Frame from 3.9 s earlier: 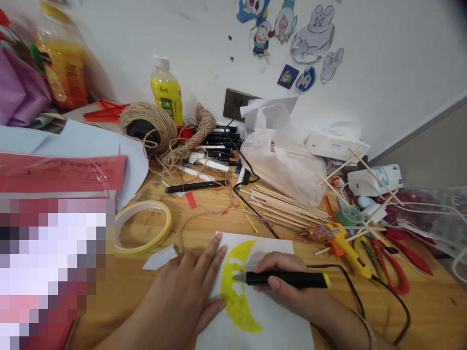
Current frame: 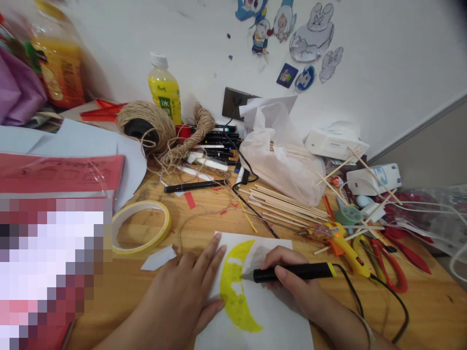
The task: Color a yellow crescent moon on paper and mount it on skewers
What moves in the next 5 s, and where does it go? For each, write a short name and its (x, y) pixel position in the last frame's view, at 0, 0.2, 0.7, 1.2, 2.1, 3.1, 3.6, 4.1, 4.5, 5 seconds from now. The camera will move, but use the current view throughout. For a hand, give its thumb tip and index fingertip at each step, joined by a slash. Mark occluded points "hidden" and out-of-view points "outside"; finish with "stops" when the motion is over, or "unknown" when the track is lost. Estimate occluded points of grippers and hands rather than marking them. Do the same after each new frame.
black marker with yellow end: (290, 272) (287, 281) (283, 282) (283, 280) (285, 280) (288, 279) (288, 278) (289, 277) (289, 276) (286, 278)
right hand: (276, 270)/(264, 275) (272, 282)/(260, 286) (268, 285)/(256, 286) (268, 281)/(256, 284) (270, 281)/(258, 284) (273, 278)/(262, 285) (273, 276)/(263, 283) (275, 275)/(265, 284) (276, 273)/(265, 280) (270, 278)/(260, 282)

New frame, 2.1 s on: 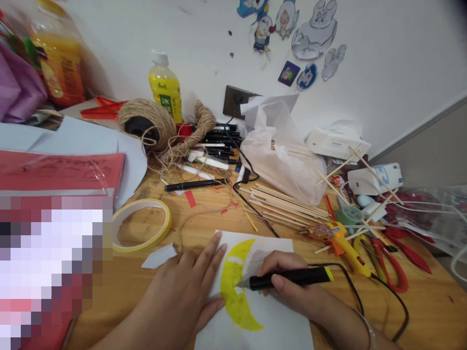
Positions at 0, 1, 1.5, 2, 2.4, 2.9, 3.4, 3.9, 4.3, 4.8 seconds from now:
right hand: (271, 280)/(259, 283) (274, 277)/(262, 284) (273, 275)/(264, 282) (276, 274)/(266, 283) (277, 272)/(265, 279) (271, 277)/(260, 281) (270, 282)/(260, 286) (271, 282)/(260, 287) (272, 281)/(261, 286) (272, 279)/(262, 286)

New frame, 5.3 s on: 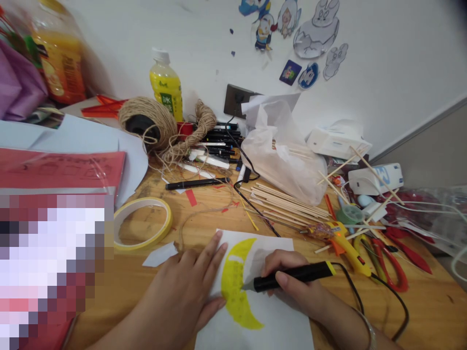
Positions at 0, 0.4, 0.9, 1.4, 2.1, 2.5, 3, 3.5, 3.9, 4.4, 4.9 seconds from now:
black marker with yellow end: (289, 277) (290, 277) (291, 278) (290, 279) (303, 275) (293, 282) (294, 280) (294, 278) (296, 277) (279, 277) (279, 277)
left hand: (208, 291)/(224, 250) (208, 291)/(222, 250) (208, 290)/(222, 250) (207, 289)/(223, 250) (208, 290)/(224, 254) (208, 292)/(223, 251) (207, 293)/(222, 251) (208, 292)/(223, 251) (209, 296)/(225, 253) (216, 308)/(227, 253) (215, 310)/(226, 254)
right hand: (275, 276)/(265, 283) (275, 275)/(266, 282) (276, 278)/(265, 286) (275, 279)/(264, 286) (292, 271)/(275, 277) (277, 283)/(265, 290) (277, 279)/(265, 286) (278, 277)/(267, 286) (281, 276)/(268, 282) (262, 281)/(252, 268) (264, 283)/(251, 269)

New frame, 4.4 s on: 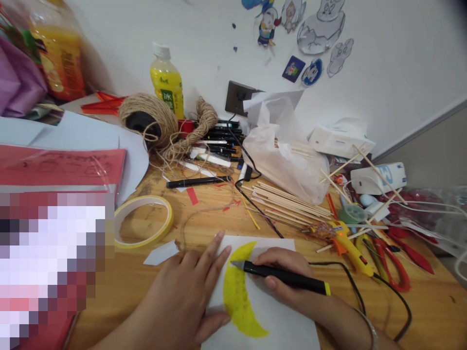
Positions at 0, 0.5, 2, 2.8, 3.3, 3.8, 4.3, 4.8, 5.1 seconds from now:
black marker with yellow end: (281, 276) (281, 276) (284, 273) (286, 270) (287, 271) (288, 270) stops
right hand: (264, 281)/(253, 267) (265, 282)/(252, 268) (268, 273)/(256, 266) (269, 268)/(259, 265) (270, 268)/(261, 266) (271, 268)/(262, 267) (271, 267)/(264, 269) (274, 263)/(265, 268) (275, 261)/(266, 266)

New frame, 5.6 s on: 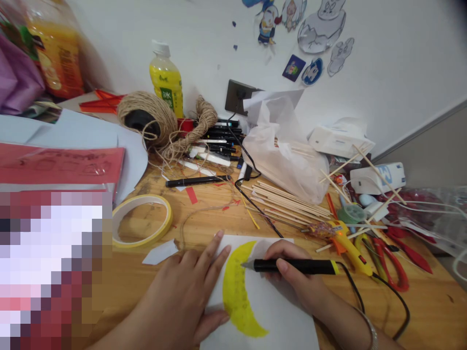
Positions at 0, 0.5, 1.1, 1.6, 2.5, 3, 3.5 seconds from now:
black marker with yellow end: (290, 266) (291, 265) (293, 266) (293, 265) (324, 248) hidden outside
black marker cap: hidden hidden hidden hidden hidden (187, 278) outside
left hand: (216, 306)/(227, 254) (215, 305)/(227, 253) (216, 304)/(227, 252) (214, 305)/(228, 253) (214, 285)/(220, 237) (196, 294)/(217, 240) outside/(282, 336)
right hand: (276, 260)/(266, 265) (276, 258)/(267, 263) (278, 257)/(269, 264) (278, 257)/(270, 265) (316, 231)/(300, 223) unknown

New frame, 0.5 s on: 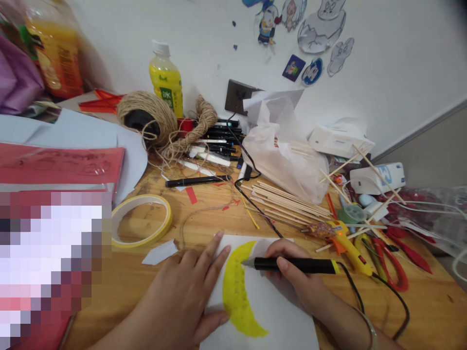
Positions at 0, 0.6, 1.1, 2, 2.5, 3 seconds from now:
black marker with yellow end: (290, 265) (293, 266) (293, 265) (324, 248) hidden outside
black marker cap: hidden hidden hidden hidden (187, 278) outside
left hand: (214, 305)/(227, 253) (216, 304)/(227, 252) (214, 305)/(228, 253) (214, 285)/(219, 237) (195, 295)/(217, 240) outside/(282, 336)
right hand: (276, 258)/(267, 263) (278, 257)/(269, 264) (278, 257)/(269, 265) (316, 231)/(300, 223) unknown

